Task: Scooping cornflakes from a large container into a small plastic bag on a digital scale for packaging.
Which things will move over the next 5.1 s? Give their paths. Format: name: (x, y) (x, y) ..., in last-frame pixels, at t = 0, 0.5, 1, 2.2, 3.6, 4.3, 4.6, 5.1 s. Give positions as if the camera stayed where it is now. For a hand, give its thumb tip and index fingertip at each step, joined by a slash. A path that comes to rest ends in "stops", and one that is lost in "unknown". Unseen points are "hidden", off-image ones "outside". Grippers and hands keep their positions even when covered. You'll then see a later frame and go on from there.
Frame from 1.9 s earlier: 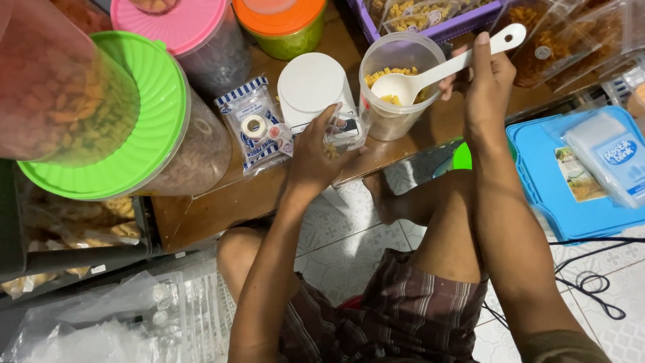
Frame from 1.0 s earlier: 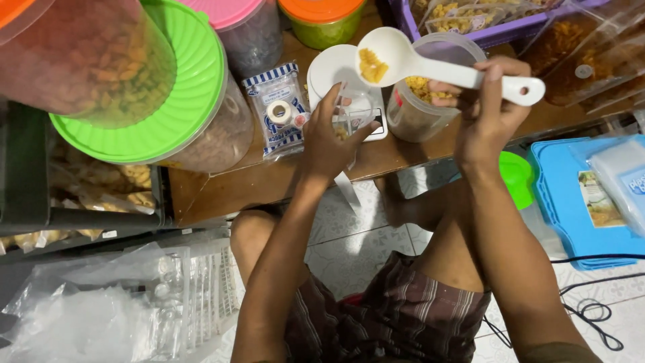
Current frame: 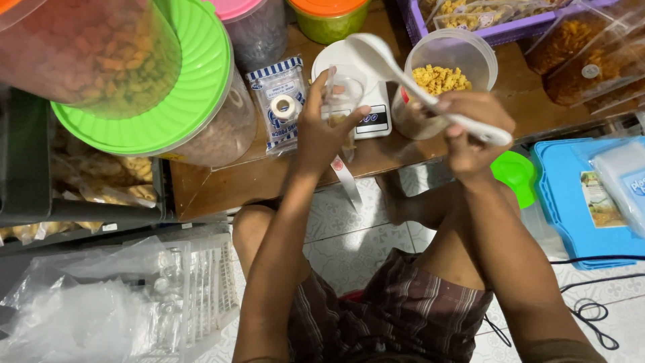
white plastic ladle: (422, 96) (504, 58) (449, 81) (490, 75) (404, 102) (403, 107) stops
small clear plastic bag: (342, 106) (342, 101) (336, 100) (361, 120) (347, 100) stops
left hand: (373, 111)/(333, 68) (359, 104)/(329, 69) (362, 107)/(321, 68) (383, 124)/(355, 80) (376, 114)/(330, 70) stops
right hand: (451, 135)/(439, 112) (541, 54)/(525, 51) (454, 79)/(451, 81) (524, 50)/(490, 62) (425, 137)/(423, 119) (422, 145)/(419, 129) (418, 157)/(414, 135) (421, 156)/(415, 133)

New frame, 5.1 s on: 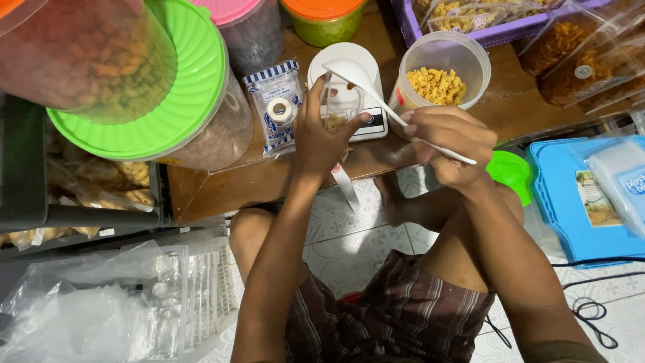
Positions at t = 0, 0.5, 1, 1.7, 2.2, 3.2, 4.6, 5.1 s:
white plastic ladle: (394, 115) (397, 108) (439, 81) (459, 74) (470, 83) (471, 81) (479, 77) (487, 76)
left hand: (370, 114)/(325, 72) (372, 116)/(327, 73) (351, 107)/(321, 77) (356, 109)/(324, 78) (352, 108)/(325, 83) (349, 107)/(324, 83) (371, 124)/(333, 85) (371, 126)/(334, 84)
right hand: (415, 159)/(408, 136) (415, 147)/(412, 131) (466, 114)/(456, 93) (467, 73)/(465, 75) (487, 68)/(473, 72) (490, 65)/(474, 71) (512, 52)/(478, 70) (533, 52)/(501, 62)

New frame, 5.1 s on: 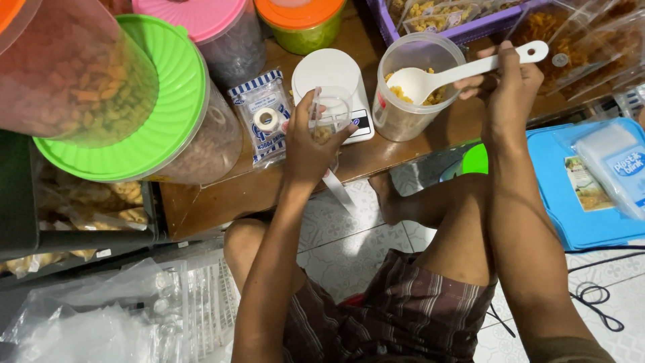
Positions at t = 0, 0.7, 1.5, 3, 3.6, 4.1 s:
white plastic ladle: (464, 72) (413, 80) (431, 79) (451, 78) (460, 76) (470, 65)
left hand: (354, 129)/(315, 91) (352, 127)/(312, 91) (331, 117)/(303, 90) (325, 116)/(305, 98) (325, 116)/(307, 101) (351, 132)/(316, 96)
right hand: (505, 45)/(476, 58) (462, 71)/(441, 72) (475, 108)/(462, 85) (474, 55)/(454, 68) (491, 44)/(463, 62) (515, 37)/(488, 48)

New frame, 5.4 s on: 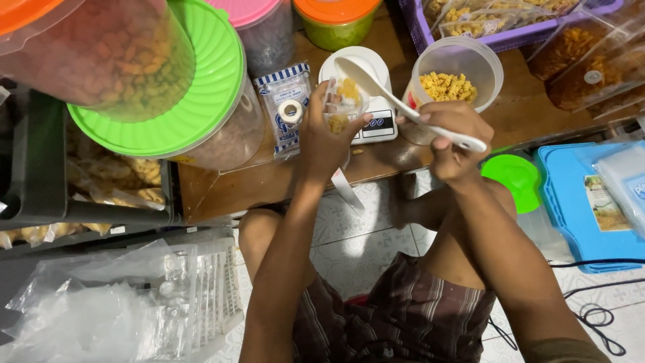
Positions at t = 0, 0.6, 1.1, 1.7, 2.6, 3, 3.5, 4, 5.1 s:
white plastic ladle: (403, 107) (483, 69) (481, 73) (474, 83) (488, 81) (511, 76) (486, 85) (495, 82) (515, 59)
small clear plastic bag: (344, 109) (340, 114) (341, 115) (341, 122) (342, 120) (344, 122) (343, 117) stops
left hand: (372, 115)/(328, 77) (359, 110)/(326, 82) (361, 109)/(324, 80) (365, 112)/(326, 92) (366, 116)/(324, 90) (369, 123)/(327, 91) (366, 117)/(330, 87) (370, 119)/(329, 83) (371, 119)/(335, 86)
right hand: (437, 146)/(422, 120) (538, 84)/(525, 67) (503, 62)/(491, 67) (497, 69)/(477, 76) (516, 64)/(488, 70) (567, 57)/(526, 61) (511, 68)/(480, 81) (534, 56)/(500, 70) (578, 52)/(554, 55)

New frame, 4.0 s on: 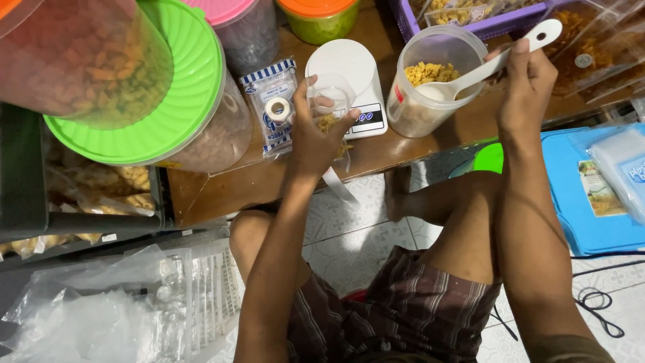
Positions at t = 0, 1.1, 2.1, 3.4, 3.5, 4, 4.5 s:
white plastic ladle: (484, 71) (503, 46) (409, 102) (464, 70) (472, 70) (479, 69) (490, 63)
left hand: (357, 114)/(314, 79) (357, 115)/(320, 82) (368, 118)/(325, 82) (355, 115)/(316, 85) (355, 114)/(315, 85) (357, 113)/(316, 88) (360, 115)/(326, 86)
right hand: (522, 42)/(489, 58) (566, 36)/(543, 40) (463, 127)/(434, 104) (486, 55)/(467, 61) (498, 51)/(476, 58) (514, 44)/(484, 57) (543, 32)/(508, 44)

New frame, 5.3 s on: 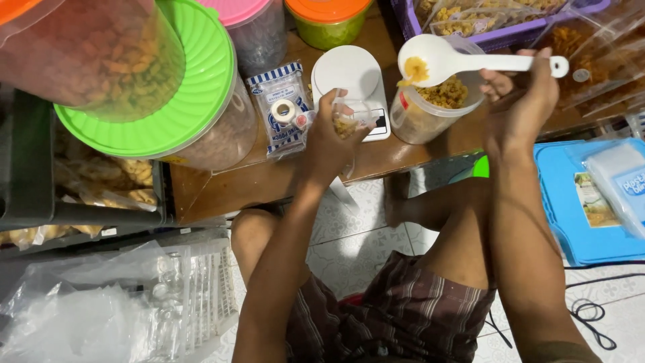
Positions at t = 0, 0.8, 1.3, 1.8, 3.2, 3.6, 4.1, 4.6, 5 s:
white plastic ladle: (479, 63) (428, 103) (490, 66) (464, 85) (482, 81) (496, 75) (496, 63) (429, 98) (457, 82)
right hand: (545, 52)/(520, 55) (480, 131)/(456, 105) (527, 57)/(513, 56) (481, 75)/(465, 77) (515, 57)/(485, 71) (558, 47)/(523, 53) (565, 49)/(536, 56) (488, 109)/(462, 95) (519, 86)/(490, 75)

